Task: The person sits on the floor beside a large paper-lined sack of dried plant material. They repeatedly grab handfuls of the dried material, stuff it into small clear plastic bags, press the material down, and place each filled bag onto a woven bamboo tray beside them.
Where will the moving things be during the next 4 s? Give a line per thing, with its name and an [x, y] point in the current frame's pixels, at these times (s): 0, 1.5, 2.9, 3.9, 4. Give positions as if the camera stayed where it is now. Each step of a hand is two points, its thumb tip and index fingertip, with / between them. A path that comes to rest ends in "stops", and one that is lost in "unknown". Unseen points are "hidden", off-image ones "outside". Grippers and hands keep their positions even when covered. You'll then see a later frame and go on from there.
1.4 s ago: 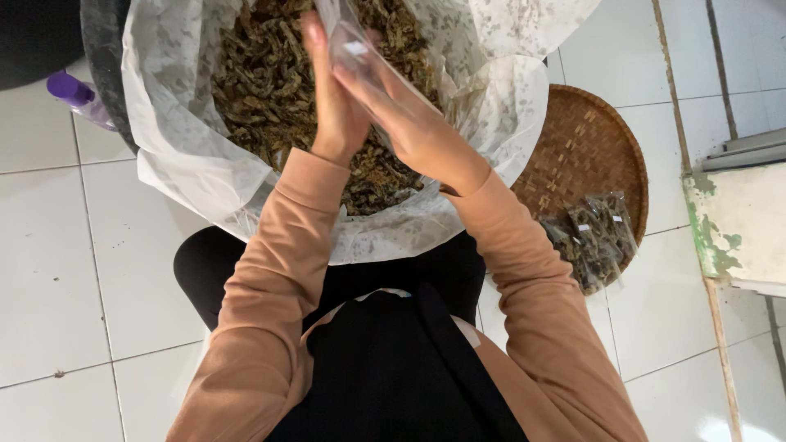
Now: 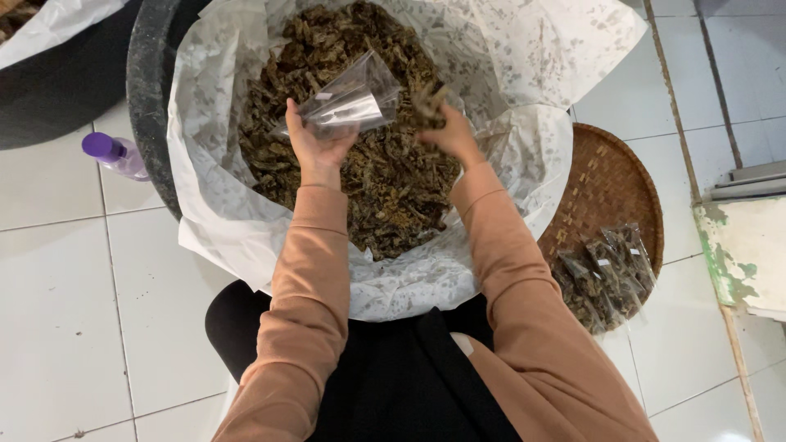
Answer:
small clear plastic bag: [348, 101] [336, 94] [335, 104] [326, 101] [320, 104]
handful of dried brown pieces: [430, 103] [343, 83] hidden hidden hidden
handful of dried brown pieces: hidden hidden [422, 58] [368, 118] [363, 119]
left hand: [288, 100]/[320, 99] [272, 121]/[304, 102] [286, 124]/[309, 95] [284, 99]/[323, 86] [282, 93]/[316, 86]
right hand: [416, 135]/[431, 104] [428, 66]/[421, 61] [418, 68]/[429, 35] [385, 129]/[380, 116] [390, 131]/[386, 120]

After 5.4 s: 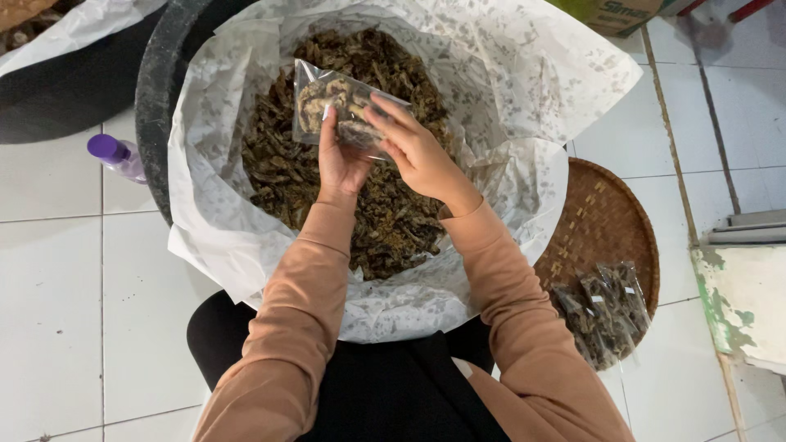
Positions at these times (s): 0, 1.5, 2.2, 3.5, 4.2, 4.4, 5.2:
small clear plastic bag: [344, 107] [454, 101] [451, 146] [596, 290] [606, 297] [604, 307] [597, 329]
left hand: [327, 109]/[349, 100] [370, 93]/[415, 62] [392, 110]/[416, 103] [96, 305]/[41, 312] [184, 299]/[155, 290] [187, 298]/[161, 286] [215, 272]/[199, 257]
right hand: [379, 145]/[361, 111] [509, 153]/[519, 142] [512, 193]/[513, 185] [605, 291]/[614, 279] [623, 328]/[622, 331] [633, 326]/[631, 330] [620, 344]/[632, 360]

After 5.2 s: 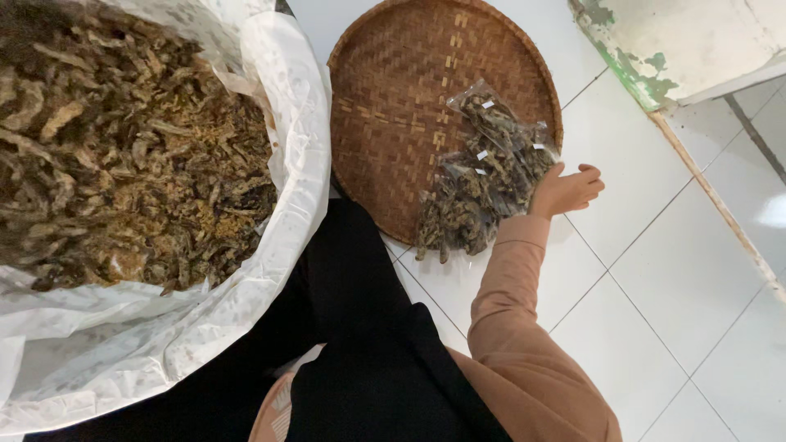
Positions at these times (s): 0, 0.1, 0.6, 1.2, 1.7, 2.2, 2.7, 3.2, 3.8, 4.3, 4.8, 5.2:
small clear plastic bag: [531, 157] [521, 151] [525, 151] [511, 149] stops
small clear plastic bag: hidden hidden hidden outside [108, 115] [126, 108] [21, 105] [211, 74] [50, 177] [98, 164] [90, 146] [114, 130]
filled clear plastic bag: [489, 119] [489, 119] [490, 148] hidden hidden hidden hidden hidden hidden hidden hidden hidden
handful of dried brown pieces: hidden hidden hidden hidden hidden hidden hidden hidden hidden [108, 25] [120, 17] [83, 61]
left hand: [85, 357]/[59, 354] [79, 361]/[52, 358] [45, 376]/[16, 372] outside [100, 138]/[51, 103] [83, 95]/[104, 113] [104, 119]/[66, 97] [183, 125]/[116, 81] outside [7, 227]/[44, 201] [38, 216]/[64, 192] [63, 201]/[104, 184]
right hand: [556, 159]/[574, 167] [537, 134]/[547, 144] [575, 131]/[575, 138] [514, 56]/[528, 46] outside [132, 64]/[116, 39] [152, 122]/[111, 94] [169, 66]/outside [98, 64]/[51, 24] [119, 67]/[73, 17] [130, 47]/[119, 17] [107, 8]/[93, 2]

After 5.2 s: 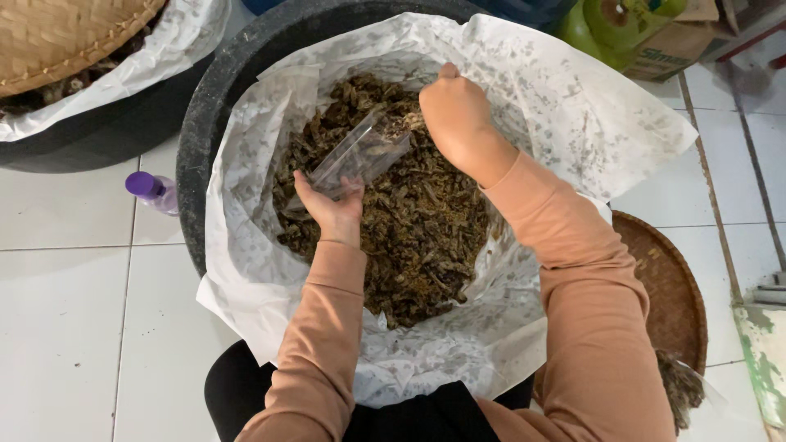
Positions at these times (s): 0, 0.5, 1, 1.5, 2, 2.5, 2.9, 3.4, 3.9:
small clear plastic bag: [359, 153] [357, 151] [348, 137] [331, 150] [340, 144] [328, 144] [320, 143] [337, 127] [328, 121]
handful of dried brown pieces: [408, 122] [380, 126] hidden hidden hidden hidden hidden hidden hidden
handful of dried brown pieces: hidden hidden hidden hidden [400, 101] [417, 195] hidden hidden hidden
left hand: [296, 176]/[315, 176] [303, 174]/[329, 157] [289, 172]/[317, 150] [269, 174]/[301, 144] [275, 174]/[300, 151] [267, 174]/[289, 153] [258, 173]/[281, 151] [272, 156]/[299, 131] [263, 154]/[295, 131]
right hand: [452, 109]/[445, 100] [393, 137]/[364, 101] [361, 76]/[367, 63] [363, 130]/[339, 110] [417, 116]/[422, 106] [437, 179]/[437, 169] [368, 119]/[370, 95] [344, 112]/[351, 108] [406, 86]/[396, 49]

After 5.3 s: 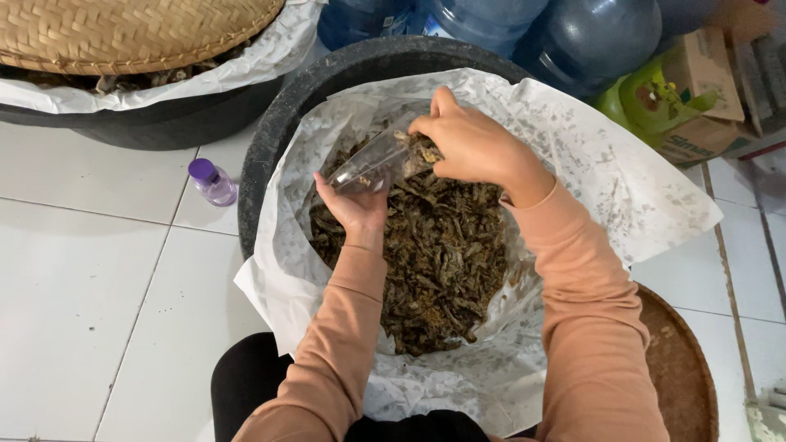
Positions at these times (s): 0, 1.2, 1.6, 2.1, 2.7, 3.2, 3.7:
small clear plastic bag: [375, 163] [383, 174] [370, 161] [372, 162] [370, 163] [361, 177] [367, 176]
handful of dried brown pieces: [420, 152] [410, 196] hidden hidden hidden hidden hidden
left hand: [316, 176]/[342, 153] [334, 159]/[360, 144] [341, 160]/[361, 149] [336, 159]/[354, 145] [358, 159]/[371, 150] [321, 170]/[340, 159] [330, 172]/[348, 162]
right hand: [442, 169]/[414, 126] [440, 217]/[449, 215] [397, 189]/[397, 171] [424, 184]/[422, 173] [412, 182]/[411, 171] [386, 192]/[386, 191] [385, 192]/[382, 181]

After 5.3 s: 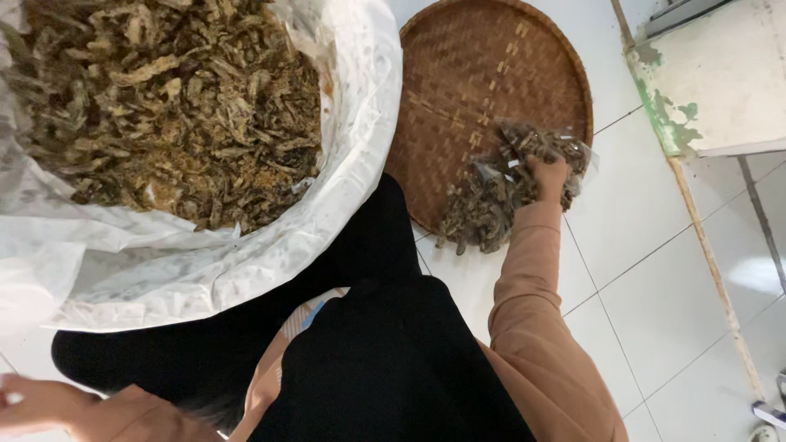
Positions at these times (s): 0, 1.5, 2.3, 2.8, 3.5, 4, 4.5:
small clear plastic bag: [534, 150] [506, 146] stops
small clear plastic bag: hidden hidden [99, 90] [219, 100] [113, 20] [202, 53] [101, 80]
left hand: [4, 378]/outside [144, 367]/[146, 359] [101, 102]/[81, 85] [181, 56]/[175, 75] [175, 56]/[112, 14] [151, 35]/[114, 10] outside/[4, 93]
right hand: [526, 149]/[536, 143] [253, 77]/[259, 62] outside outside [186, 52]/[146, 6] [171, 51]/outside [278, 92]/[307, 83]

